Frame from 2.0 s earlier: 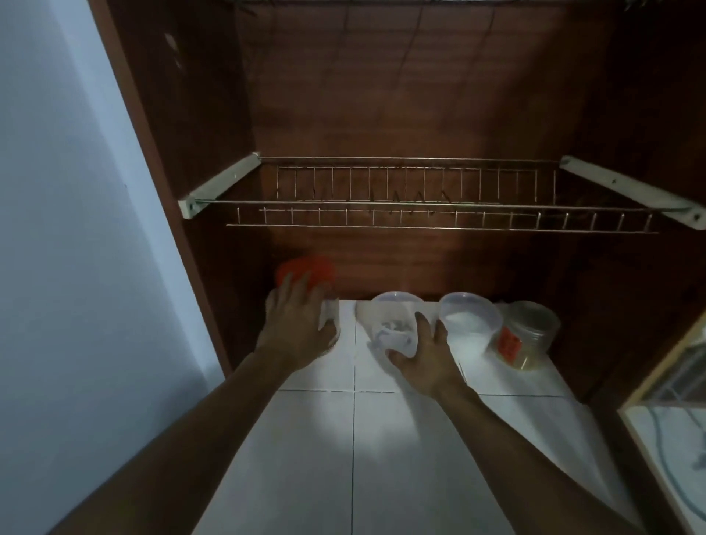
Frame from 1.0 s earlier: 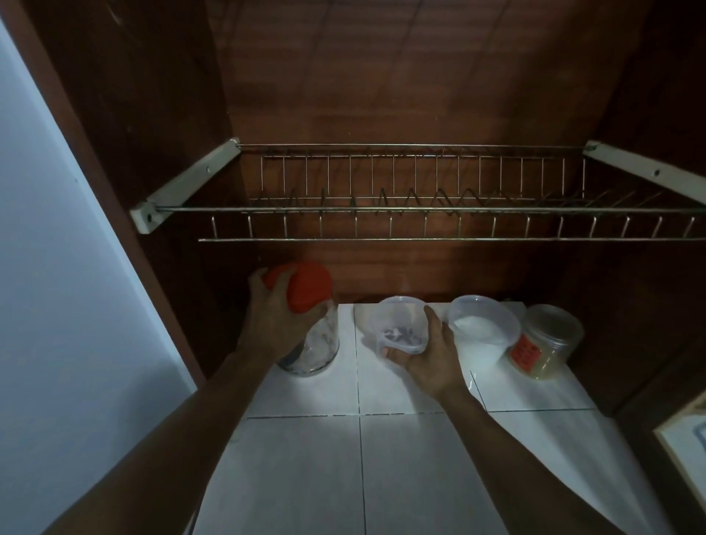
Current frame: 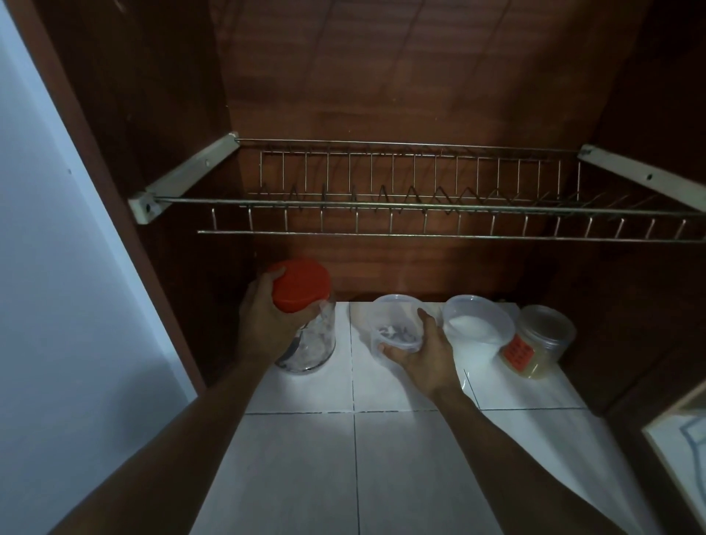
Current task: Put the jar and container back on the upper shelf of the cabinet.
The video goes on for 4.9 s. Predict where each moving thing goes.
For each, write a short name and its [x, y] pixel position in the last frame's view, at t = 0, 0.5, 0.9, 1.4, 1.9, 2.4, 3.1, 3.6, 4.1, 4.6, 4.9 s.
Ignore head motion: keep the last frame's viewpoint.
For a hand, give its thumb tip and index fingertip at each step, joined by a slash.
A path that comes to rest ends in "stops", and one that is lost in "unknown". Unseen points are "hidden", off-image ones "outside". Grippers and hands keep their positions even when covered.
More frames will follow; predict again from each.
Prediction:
large clear jar with red lid: [303, 315] [309, 313] [307, 337] [265, 490] hidden hidden hidden hidden hidden hidden hidden
nearly empty clear plastic tub: [397, 324] [404, 319] [420, 324] [436, 399] outside outside hidden hidden hidden outside outside
left hand: [322, 305]/[282, 265] [328, 295]/[284, 252] [327, 308]/[278, 259] [313, 403]/[247, 316] outside/[214, 501] unknown
right hand: [372, 345]/[414, 311] [386, 337]/[424, 295] [400, 346]/[442, 294] [416, 441]/[469, 359] outside/[571, 521] unknown

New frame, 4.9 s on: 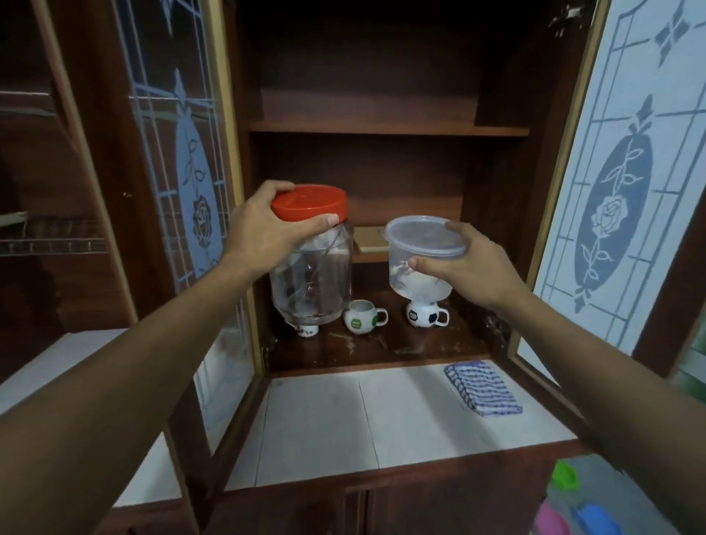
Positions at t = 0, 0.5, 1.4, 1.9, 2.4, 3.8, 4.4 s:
large clear jar with red lid: [311, 255] [308, 158] [307, 38] [305, 58] [302, 82] [292, 82] [291, 77]
nearly empty clear plastic tub: [425, 257] [414, 158] [390, 56] [378, 78] [366, 99] [362, 107] [361, 101]
left hand: [335, 215]/[293, 180] [335, 98]/[291, 78] outside outside/[294, 1] [326, 30]/[286, 31] [313, 40]/[258, 18] [299, 66]/[268, 45]
right hand: [412, 258]/[442, 222] [404, 150]/[424, 126] [378, 38]/[395, 45] [365, 62]/[382, 67] [350, 76]/[371, 88] [352, 88]/[393, 69] [364, 107]/[390, 77]

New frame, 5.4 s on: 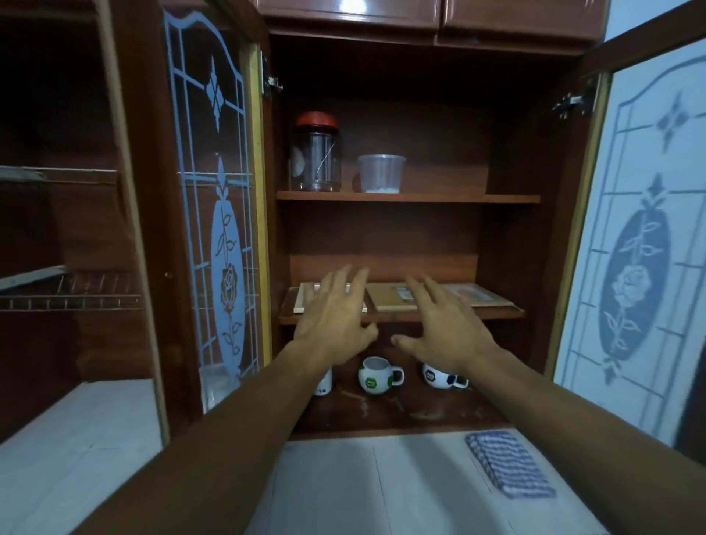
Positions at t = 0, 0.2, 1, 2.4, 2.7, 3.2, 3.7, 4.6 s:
left hand: [376, 321]/[364, 261] [380, 356]/[363, 291] outside/[199, 423] [78, 462]/[86, 395] [112, 425]/[118, 373] [168, 400]/[173, 360] [210, 400]/[209, 365] [215, 399]/[208, 370]
right hand: [389, 334]/[410, 272] [386, 369]/[408, 301] outside/[286, 420] [81, 478]/[136, 404] [122, 435]/[166, 385] [189, 410]/[226, 377] [222, 396]/[259, 367] [230, 395]/[268, 371]

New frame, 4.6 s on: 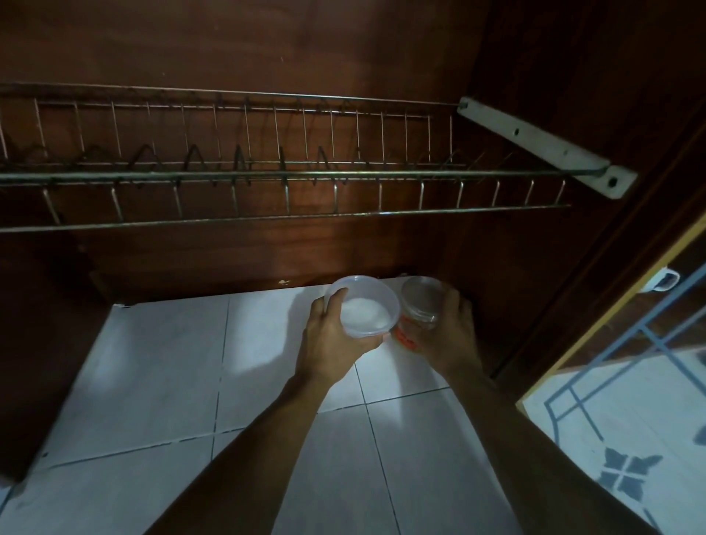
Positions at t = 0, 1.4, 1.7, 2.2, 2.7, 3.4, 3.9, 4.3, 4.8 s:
plastic tub of white powder: [363, 309] [315, 338] [290, 363] [281, 448] hidden hidden hidden hidden hidden
small jar with red label: [420, 312] [426, 333] [438, 361] [493, 451] outside hidden hidden hidden hidden
left hand: [387, 338]/[345, 288] [350, 367]/[287, 284] [325, 391]/[260, 293] [333, 509]/[224, 350] unknown
right hand: [396, 325]/[442, 286] [408, 355]/[460, 277] [414, 378]/[481, 287] [475, 489]/[550, 330] unknown

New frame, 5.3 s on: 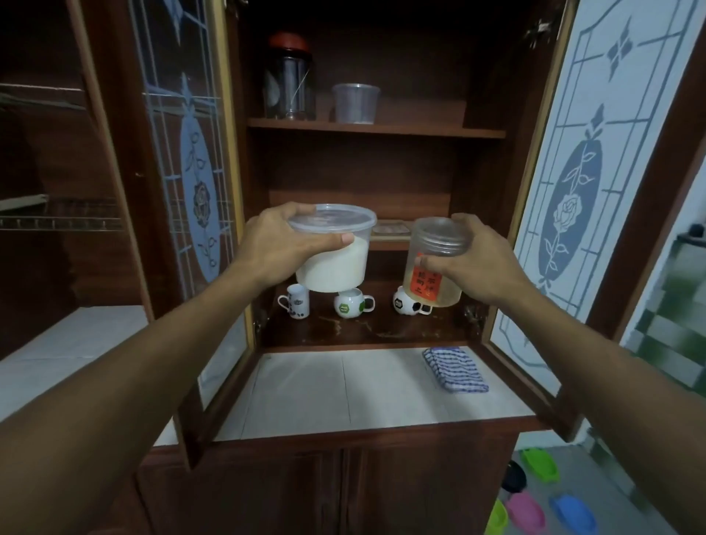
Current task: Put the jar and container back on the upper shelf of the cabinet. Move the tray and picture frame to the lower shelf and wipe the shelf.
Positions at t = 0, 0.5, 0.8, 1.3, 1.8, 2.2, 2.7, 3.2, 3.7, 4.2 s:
plastic tub of white powder: [332, 247] [392, 199] [400, 156] [411, 77] [418, 76] [414, 77] [418, 89] [420, 102] [419, 108] [416, 107]
small jar with red label: [436, 261] [465, 211] [468, 172] [482, 92] [472, 82] [464, 86] [461, 99] [460, 108] stops
left hand: [353, 236]/[318, 206] [403, 187]/[369, 171] [414, 139]/[379, 133] [429, 55]/[396, 58] [437, 57]/[403, 61] [431, 60]/[401, 67] [435, 75]/[405, 78] [436, 88]/[406, 94] [439, 95]/[406, 102] [432, 108]/[394, 80]
right hand: [418, 256]/[450, 213] [452, 205]/[471, 172] [453, 163]/[474, 142] [466, 80]/[491, 64] [455, 72]/[482, 58] [445, 79]/[472, 64] [444, 92]/[470, 75] [444, 101]/[472, 83] [443, 102]/[476, 80] [445, 97]/[477, 71]

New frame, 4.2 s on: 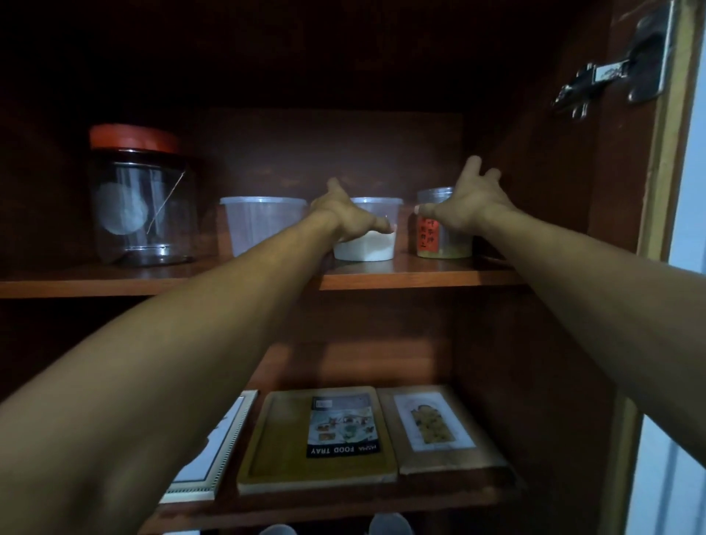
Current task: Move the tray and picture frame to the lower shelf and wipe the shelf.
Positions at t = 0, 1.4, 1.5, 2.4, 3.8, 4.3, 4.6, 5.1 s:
wooden food tray with label: [320, 437] [320, 437] [320, 437] [322, 441] [311, 475] [309, 470] [314, 464] [312, 457]
brown frame with yellow picture: [438, 427] [438, 427] [438, 426] [436, 421] [437, 450] stops
left hand: [394, 225]/[331, 182] [315, 429]/[298, 344] [318, 447]/[303, 365] [310, 462]/[287, 478] [253, 496]/[239, 489] [243, 497]/[200, 476] [246, 485]/[220, 477] [254, 456]/[252, 453]
right hand: [418, 206]/[469, 162] [357, 460]/[379, 347] [361, 476]/[384, 369] [408, 445]/[432, 425] [435, 476]/[470, 465] [433, 476]/[488, 455] [432, 478]/[484, 459] [426, 477]/[483, 457]

